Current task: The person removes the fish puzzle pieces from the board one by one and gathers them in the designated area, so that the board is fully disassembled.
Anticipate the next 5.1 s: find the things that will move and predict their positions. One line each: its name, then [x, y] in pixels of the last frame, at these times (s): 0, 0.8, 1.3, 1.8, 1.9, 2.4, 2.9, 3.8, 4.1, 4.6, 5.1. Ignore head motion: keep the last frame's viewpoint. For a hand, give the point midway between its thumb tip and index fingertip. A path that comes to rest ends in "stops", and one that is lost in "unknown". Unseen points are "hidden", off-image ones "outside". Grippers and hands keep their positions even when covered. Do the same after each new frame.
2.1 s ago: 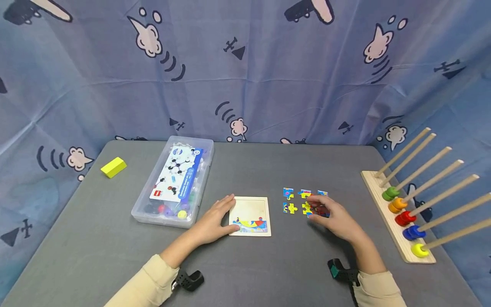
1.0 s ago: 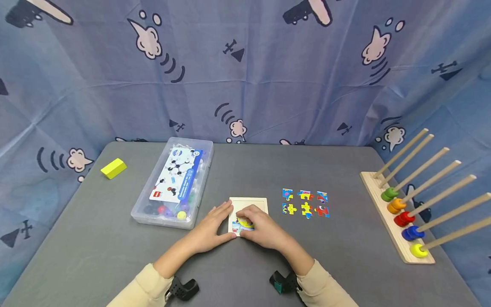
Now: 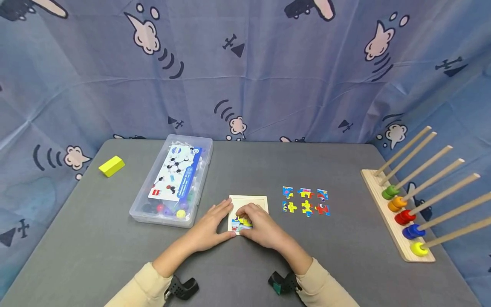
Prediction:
blue and yellow corner puzzle piece: [237, 224] [272, 219] [290, 223] stops
right hand: [247, 223] [280, 218] [297, 222] [297, 223] [297, 223] [295, 220] [281, 220] [254, 226] stops

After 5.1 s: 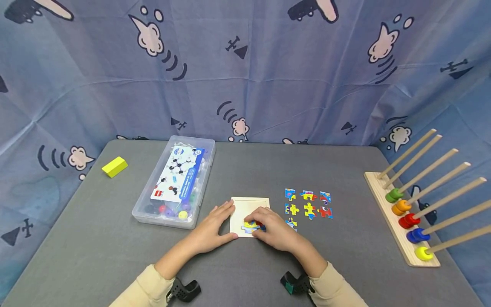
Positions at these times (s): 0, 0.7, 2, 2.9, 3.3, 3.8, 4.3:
yellow and blue edge puzzle piece: [250, 226] [277, 224] [312, 228] stops
right hand: [257, 226] [283, 223] [317, 227] [312, 225] [299, 227] [275, 225] [269, 225]

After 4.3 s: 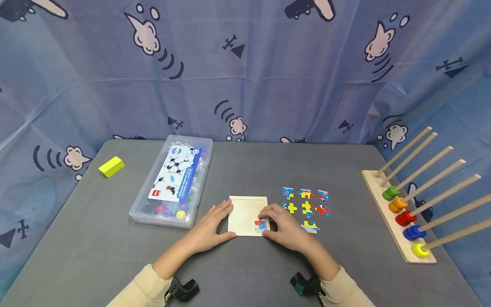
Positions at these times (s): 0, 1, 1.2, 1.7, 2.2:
red and blue corner puzzle piece: [261, 225] [263, 225] [270, 224] [306, 223] hidden
right hand: [267, 224] [271, 224] [279, 223] [314, 222] unknown

